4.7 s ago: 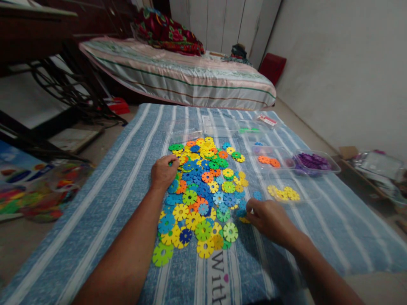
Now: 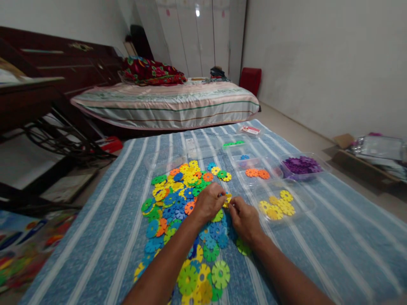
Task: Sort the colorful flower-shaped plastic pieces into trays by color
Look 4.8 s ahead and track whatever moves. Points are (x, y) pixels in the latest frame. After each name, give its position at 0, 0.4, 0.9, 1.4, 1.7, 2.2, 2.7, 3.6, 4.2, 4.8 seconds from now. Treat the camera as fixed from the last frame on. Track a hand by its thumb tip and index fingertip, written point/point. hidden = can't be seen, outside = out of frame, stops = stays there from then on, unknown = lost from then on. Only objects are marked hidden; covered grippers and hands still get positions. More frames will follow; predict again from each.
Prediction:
yellow flower-shaped plastic piece: (227, 201) (215, 213) (210, 220) (211, 222) (212, 221) (212, 222) (211, 222) (202, 216) (200, 217) (198, 217)
left hand: (224, 197)/(226, 200) (211, 213)/(215, 219) (208, 224)/(213, 230) (211, 224)/(213, 231) (211, 225)/(213, 231) (210, 224)/(213, 228) (211, 224)/(213, 228) (203, 219)/(203, 225) (202, 219)/(202, 221) (201, 219)/(201, 223)
right hand: (230, 205)/(228, 207) (219, 217)/(218, 223) (216, 219)/(217, 227) (217, 222)/(215, 218) (217, 223)/(215, 226) (216, 223)/(216, 228) (214, 224)/(217, 227) (226, 208)/(229, 210) (225, 211)/(223, 212) (220, 207)/(221, 208)

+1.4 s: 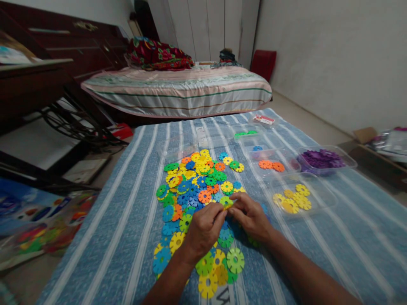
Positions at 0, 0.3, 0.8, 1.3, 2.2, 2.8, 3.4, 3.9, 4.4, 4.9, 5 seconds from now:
yellow flower-shaped plastic piece: (226, 209) (226, 209) (227, 209) (227, 209) (217, 203) (215, 203) (214, 203) (219, 207) stops
left hand: (225, 212)/(226, 218) (225, 212)/(226, 218) (224, 212)/(226, 216) (225, 212)/(227, 215) (216, 206)/(216, 212) (214, 206)/(214, 208) (214, 206)/(213, 209) (217, 207)/(215, 208) (221, 211)/(217, 209) (221, 212)/(222, 209) (220, 211)/(222, 208)
right hand: (230, 210)/(228, 206) (230, 210)/(228, 214) (229, 211)/(229, 215) (229, 211)/(230, 214) (240, 197)/(242, 199) (236, 200)/(233, 200) (231, 195)/(231, 197) (222, 203)/(225, 212) (222, 204)/(224, 209) (221, 207)/(221, 206) (221, 208)/(219, 205)

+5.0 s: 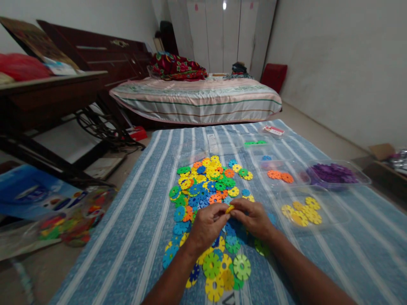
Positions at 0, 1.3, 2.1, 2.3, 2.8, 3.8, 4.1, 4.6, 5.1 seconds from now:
yellow flower-shaped plastic piece: (230, 208) (230, 210) (231, 210) (231, 210) (231, 211) (233, 221) stops
left hand: (229, 215)/(231, 212) (226, 212)/(232, 210) (228, 214)/(233, 212) (228, 214)/(233, 213) (229, 215)/(234, 214) (233, 223)/(234, 227) stops
right hand: (230, 211)/(228, 209) (232, 212)/(229, 214) (231, 214)/(230, 216) (231, 214)/(230, 216) (230, 218)/(228, 216) (230, 236)/(228, 219) (232, 238)/(227, 220) stops

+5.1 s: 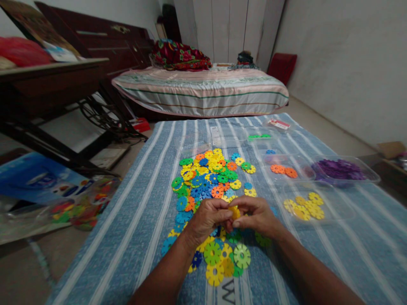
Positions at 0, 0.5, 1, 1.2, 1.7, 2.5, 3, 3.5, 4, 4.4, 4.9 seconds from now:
yellow flower-shaped plastic piece: (235, 213) (235, 213) (235, 213) (235, 213) (235, 213) (234, 213) (234, 213) (234, 214) (235, 208) (235, 204) (234, 204)
right hand: (231, 228)/(226, 210) (233, 228)/(225, 213) (235, 226)/(225, 211) (235, 224)/(226, 212) (235, 224)/(226, 213) (234, 226)/(225, 213) (233, 226)/(227, 212) (232, 228)/(229, 215) (232, 221)/(229, 206) (232, 211)/(235, 208) (233, 210)/(235, 208)

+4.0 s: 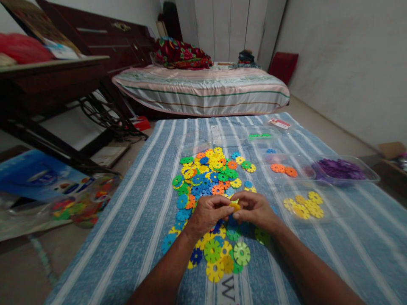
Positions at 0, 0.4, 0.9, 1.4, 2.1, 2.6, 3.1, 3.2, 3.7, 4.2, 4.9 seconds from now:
yellow flower-shaped plastic piece: (235, 206) (234, 202) (234, 202) (234, 202) (227, 198) (243, 195) (299, 206) stops
left hand: (235, 209)/(233, 210) (232, 205)/(234, 207) (232, 205)/(236, 207) (231, 204)/(235, 206) (232, 196)/(224, 209) (256, 188)/(244, 201) (275, 188)/(273, 195) (261, 190)/(261, 196) (204, 199)/(204, 202) (192, 201)/(192, 203) (192, 272)/(176, 232)
right hand: (232, 219)/(229, 204) (232, 209)/(235, 207) (233, 208)/(235, 206) (233, 207)/(235, 203) (236, 193)/(237, 196) (234, 191)/(236, 197) (235, 193)/(236, 194) (236, 196)/(236, 197) (236, 193)/(235, 197) (236, 193)/(235, 198) (235, 196)/(236, 200)

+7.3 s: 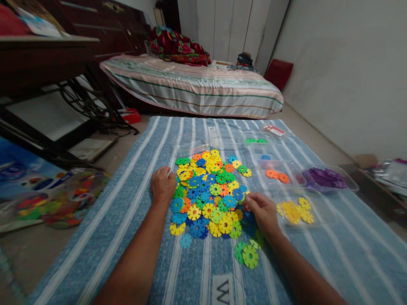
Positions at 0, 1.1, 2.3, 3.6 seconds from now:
right hand: (245, 196)/(244, 201) (229, 236)/(219, 235) (240, 210)/(234, 205) (237, 190)/(235, 193)

